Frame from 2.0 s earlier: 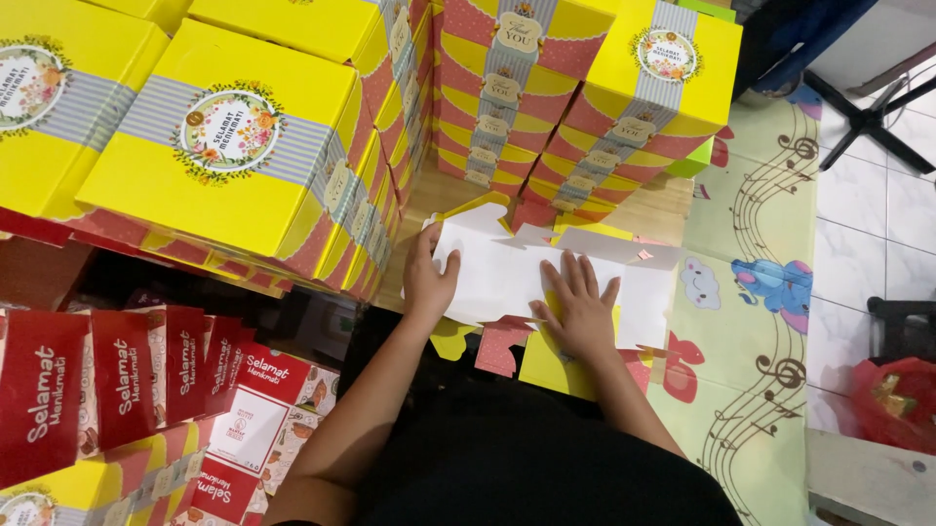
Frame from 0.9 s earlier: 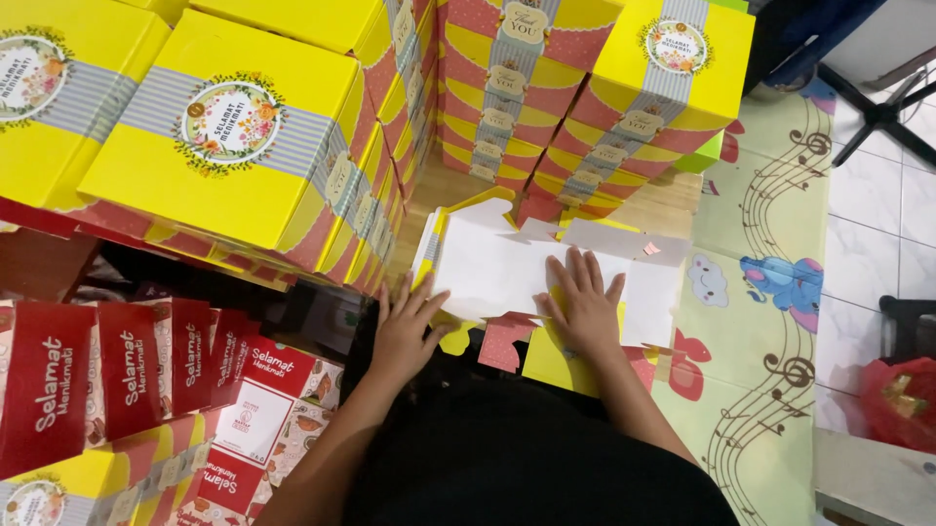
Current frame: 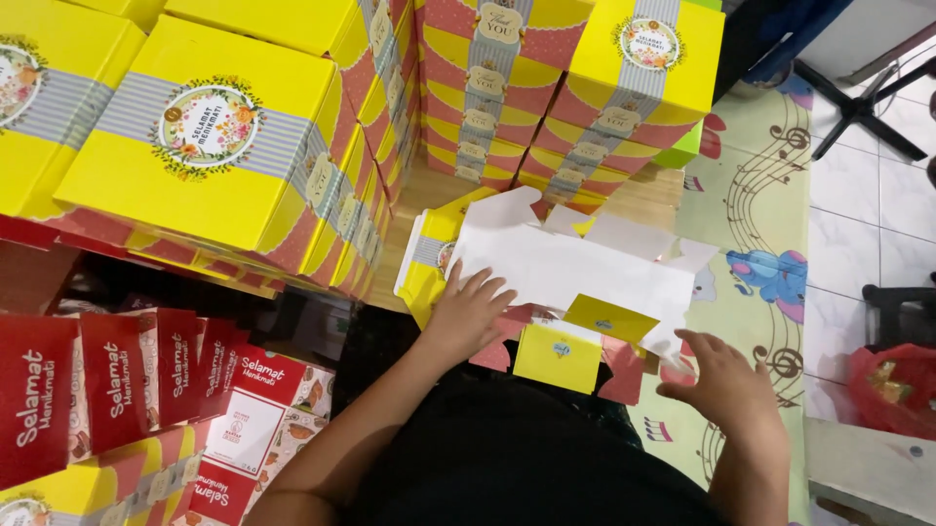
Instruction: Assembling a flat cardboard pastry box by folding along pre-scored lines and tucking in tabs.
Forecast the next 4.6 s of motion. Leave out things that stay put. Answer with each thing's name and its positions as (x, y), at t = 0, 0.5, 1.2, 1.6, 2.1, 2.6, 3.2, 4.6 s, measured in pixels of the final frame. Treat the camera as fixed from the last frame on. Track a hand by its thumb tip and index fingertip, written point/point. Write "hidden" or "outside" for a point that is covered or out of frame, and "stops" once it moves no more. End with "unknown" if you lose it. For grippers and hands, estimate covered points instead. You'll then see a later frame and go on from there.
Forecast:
yellow and pink cardboard pastry box: (573, 278) (554, 254) (479, 233) (482, 237) (472, 240) (474, 237) (469, 243) (481, 236)
left hand: (496, 331)/(509, 294) (480, 291)/(476, 295) (475, 290)/(488, 256) (485, 285)/(494, 274) (478, 294)/(501, 284) (434, 293)/(438, 288) (423, 293)/(424, 284) (466, 292)/(483, 275)
right hand: (660, 394)/(684, 333) (621, 342)/(620, 336) (556, 310)/(550, 303) (532, 302)/(533, 300) (514, 294)/(515, 293) (507, 296)/(512, 296) (513, 292)/(521, 297) (515, 299)/(521, 298)

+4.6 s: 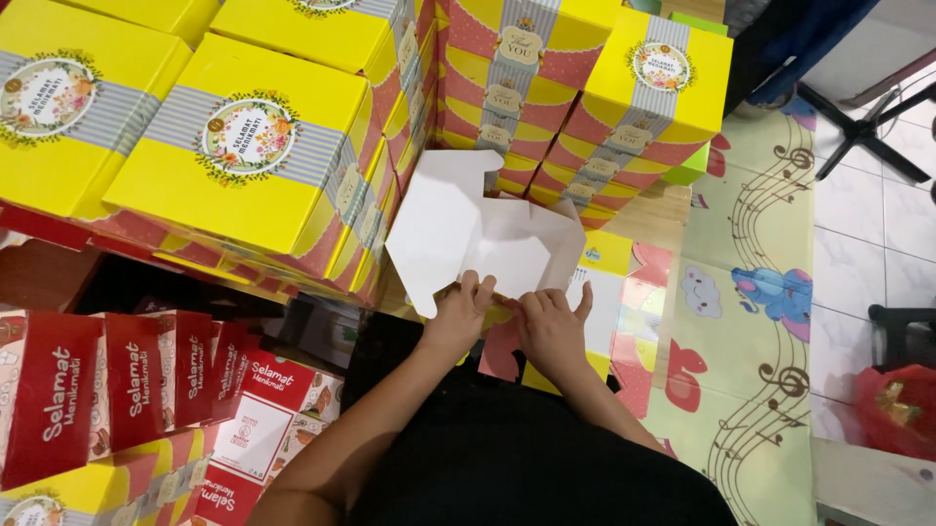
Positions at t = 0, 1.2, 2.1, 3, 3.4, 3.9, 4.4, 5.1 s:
yellow and pink cardboard pastry box: (486, 245) (518, 281) (518, 259) (536, 268) (539, 265) (543, 273) (539, 261) (539, 264)
left hand: (470, 301)/(486, 283) (474, 361)/(460, 347) (509, 352)/(494, 298) (478, 302)/(483, 310) (470, 293)/(477, 298) (475, 292)/(481, 291) (480, 302)/(489, 297) (475, 304)/(497, 290)
right hand: (518, 308)/(523, 307) (599, 298)/(581, 285) (528, 315)/(531, 309) (507, 318)/(505, 313) (551, 312)/(540, 307) (566, 318)/(555, 316) (519, 312)/(521, 308) (514, 322)/(492, 295)

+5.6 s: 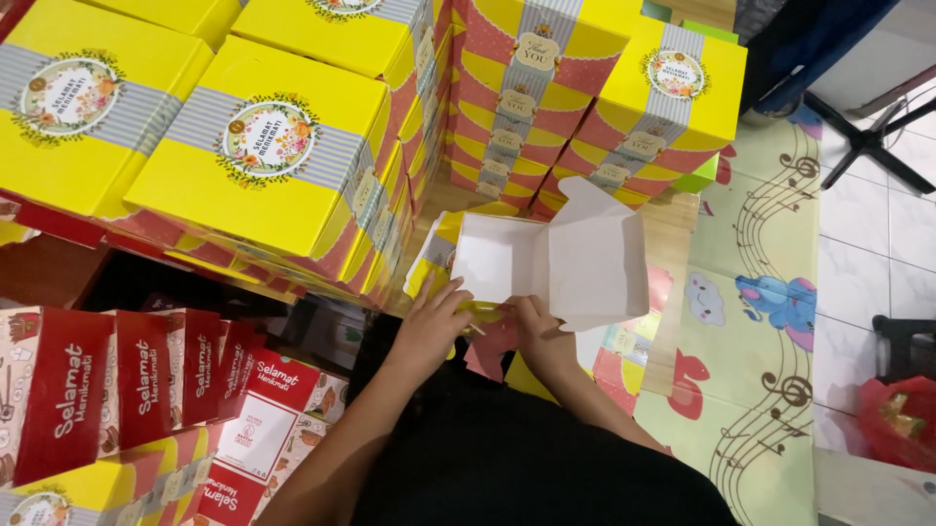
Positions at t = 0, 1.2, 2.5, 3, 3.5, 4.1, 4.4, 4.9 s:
yellow and pink cardboard pastry box: (544, 266) (551, 266) (513, 288) (508, 255) (507, 256) (505, 254) (509, 258) (514, 283)
left hand: (460, 321)/(463, 323) (497, 307)/(499, 307) (476, 290)/(467, 261) (477, 257)/(453, 230) (478, 276)/(455, 241) (474, 261)/(440, 226) (463, 240)/(444, 208) (448, 293)/(458, 240)
right hand: (522, 317)/(511, 308) (517, 318)/(514, 313) (527, 323)/(553, 292) (540, 271)/(563, 232) (540, 281)/(550, 246) (554, 265)/(576, 223) (569, 249)/(585, 214) (585, 289)/(577, 270)

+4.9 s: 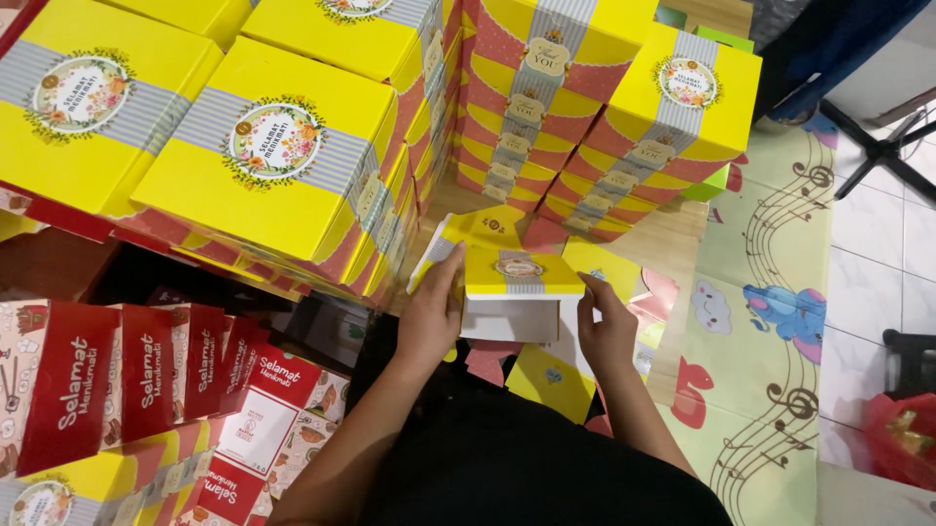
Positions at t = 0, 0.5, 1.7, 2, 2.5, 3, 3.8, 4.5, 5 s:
yellow and pink cardboard pastry box: (516, 286) (515, 289) (511, 286) (510, 286) (506, 279) (510, 281) (514, 271) stops
left hand: (450, 296)/(462, 243) (461, 297)/(469, 251) (473, 294)/(468, 248) (452, 299)/(473, 250) (455, 279)/(472, 236) (472, 304)/(473, 247) (462, 298)/(477, 248) (454, 299)/(455, 276) (462, 304)/(467, 285)
right hand: (588, 294)/(580, 275) (566, 304)/(569, 266) (542, 314)/(558, 267) (541, 318)/(558, 266) (539, 315)/(548, 266) (540, 312)/(555, 262) (545, 297)/(550, 249) (593, 315)/(578, 288) (554, 311)/(552, 298)

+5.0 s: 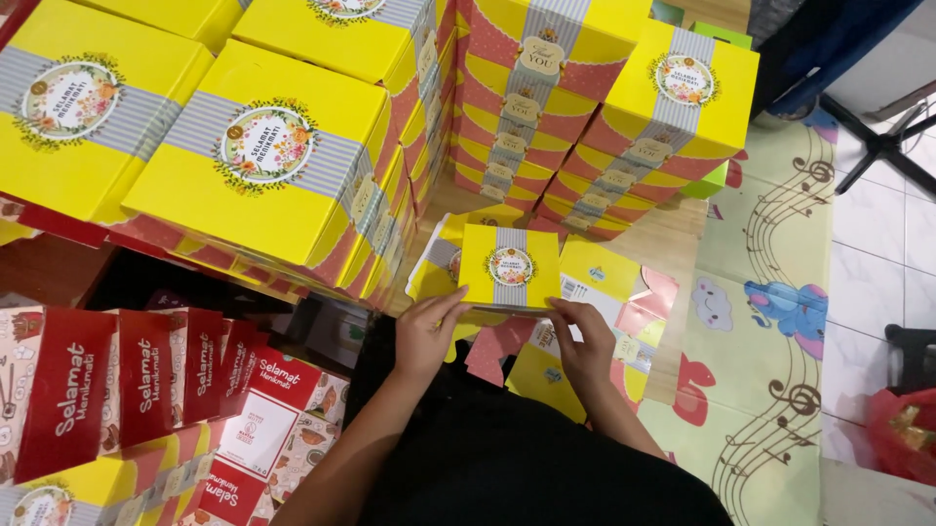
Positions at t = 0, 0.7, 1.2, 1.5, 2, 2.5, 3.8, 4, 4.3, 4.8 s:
yellow and pink cardboard pastry box: (509, 270) (510, 269) (507, 270) (505, 273) (503, 271) (506, 271) (512, 281) (557, 280) (794, 135) (738, 57)
left hand: (462, 306)/(466, 287) (464, 303)/(469, 287) (458, 306)/(466, 291) (458, 303)/(467, 295) (461, 305)/(465, 297) (457, 304)/(465, 293) (467, 314)/(452, 277) (481, 328)/(467, 278) (479, 314)/(474, 279) (482, 310)/(478, 284)
right hand: (554, 312)/(552, 299) (553, 310)/(553, 306) (550, 312)/(550, 312) (549, 315)/(549, 314) (549, 312)/(549, 313) (548, 313)/(549, 314) (555, 313)/(565, 293) (607, 324)/(620, 283) (868, 226)/(843, 176) (834, 91)/(799, 83)

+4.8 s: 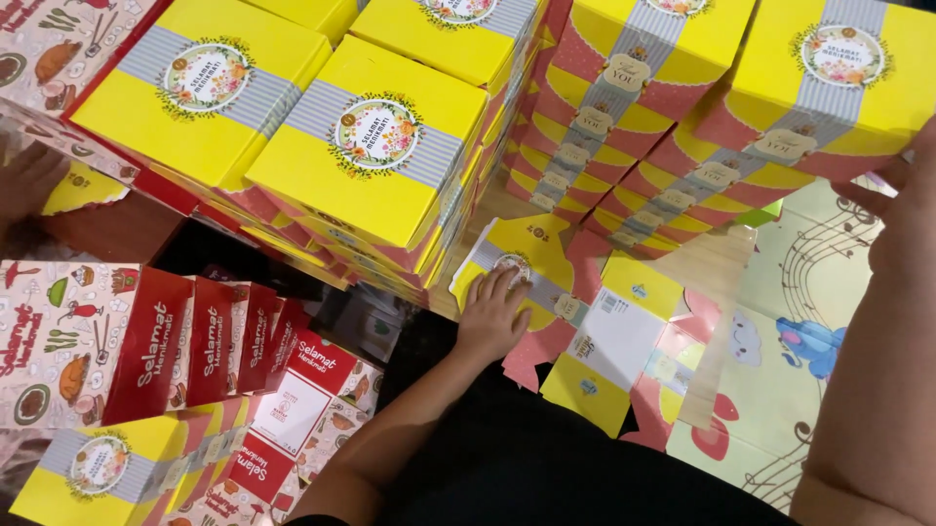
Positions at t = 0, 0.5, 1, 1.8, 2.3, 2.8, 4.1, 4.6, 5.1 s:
flat yellow and pink box blank: (582, 316) (582, 316) (582, 316) (582, 316) (582, 316) (582, 316) (590, 322) (645, 368) (707, 376)
left hand: (526, 309)/(524, 283) (527, 309)/(525, 281) (534, 350)/(534, 294) (531, 389)/(532, 369) (525, 389)/(531, 368) (535, 365)/(535, 365) (503, 351)/(502, 296) (514, 345)/(456, 273) (512, 316)/(507, 313)
right hand: (930, 121)/(886, 111) (846, 163)/(922, 94) (786, 261)/(866, 244) (655, 311)/(660, 287) (652, 312)/(655, 288) (649, 307)/(656, 282) (699, 325)/(705, 312) (863, 470)/(874, 460) (887, 466)/outside

